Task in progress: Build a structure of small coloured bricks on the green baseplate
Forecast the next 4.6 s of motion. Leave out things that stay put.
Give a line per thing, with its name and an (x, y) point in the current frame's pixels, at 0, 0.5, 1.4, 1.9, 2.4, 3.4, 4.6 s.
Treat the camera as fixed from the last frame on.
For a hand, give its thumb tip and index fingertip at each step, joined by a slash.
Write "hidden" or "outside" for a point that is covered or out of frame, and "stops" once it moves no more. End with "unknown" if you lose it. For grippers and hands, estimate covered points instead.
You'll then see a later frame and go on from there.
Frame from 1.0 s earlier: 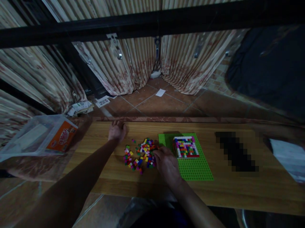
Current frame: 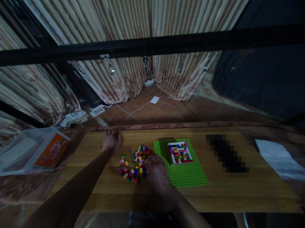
small white brick: hidden (145, 161) (199, 155) (197, 154) (181, 145) (171, 145) hidden
right hand: (146, 163)/(144, 166) (150, 164)/(142, 166) (200, 157)/(199, 153) (197, 156)/(197, 152) (184, 147)/(179, 145) (174, 145)/(172, 139) (174, 144)/(173, 138)

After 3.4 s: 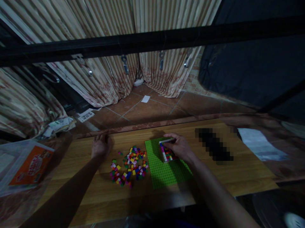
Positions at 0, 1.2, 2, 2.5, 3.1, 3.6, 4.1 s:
right hand: (164, 144)/(163, 137) (164, 143)/(163, 137) (164, 141)/(163, 138) (162, 141)/(162, 140) (167, 135)/(166, 132) (180, 136)/(173, 133) (157, 169)/(151, 167)

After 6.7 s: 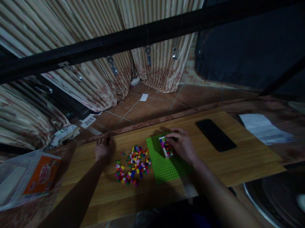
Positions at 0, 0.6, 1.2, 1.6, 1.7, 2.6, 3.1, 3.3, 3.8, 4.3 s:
small light-coloured brick: hidden hidden hidden hidden hidden hidden hidden hidden (135, 160) (164, 146)
right hand: (167, 139)/(165, 137) (167, 137)/(166, 133) (166, 138)/(165, 135) (166, 138)/(165, 136) (166, 139)/(165, 136) (164, 138)/(165, 137) (163, 138)/(161, 136) (143, 158)/(140, 160) (139, 161)/(136, 163) (166, 148)/(162, 147)

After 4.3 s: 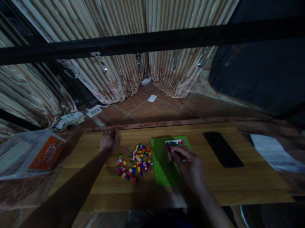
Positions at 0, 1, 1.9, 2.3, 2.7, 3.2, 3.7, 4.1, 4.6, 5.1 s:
small light-coloured brick: (171, 149) (175, 143) (175, 143) (175, 142) (176, 141) hidden hidden hidden hidden hidden
right hand: (173, 152)/(169, 150) (176, 143)/(173, 140) (177, 141)/(175, 140) (177, 141)/(175, 139) (177, 141)/(175, 139) (181, 137)/(179, 135) (173, 138)/(170, 142) (173, 139)/(171, 142) (170, 139)/(169, 144) (172, 140)/(169, 139)

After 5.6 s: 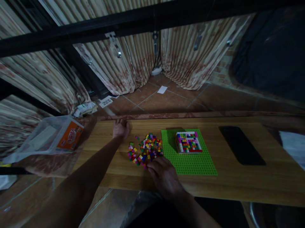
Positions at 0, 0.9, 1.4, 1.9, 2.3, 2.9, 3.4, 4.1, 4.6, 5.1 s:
small magenta brick: (148, 163) (155, 158) (156, 157) (155, 153) (156, 152) (191, 135) (188, 134) hidden hidden hidden
right hand: (150, 167)/(147, 168) (155, 160)/(152, 152) (156, 159)/(157, 157) (157, 157)/(154, 154) (160, 155)/(154, 152) (194, 136)/(189, 134) (190, 133)/(187, 133) (191, 131)/(189, 128) (187, 131)/(186, 129) (198, 130)/(194, 127)

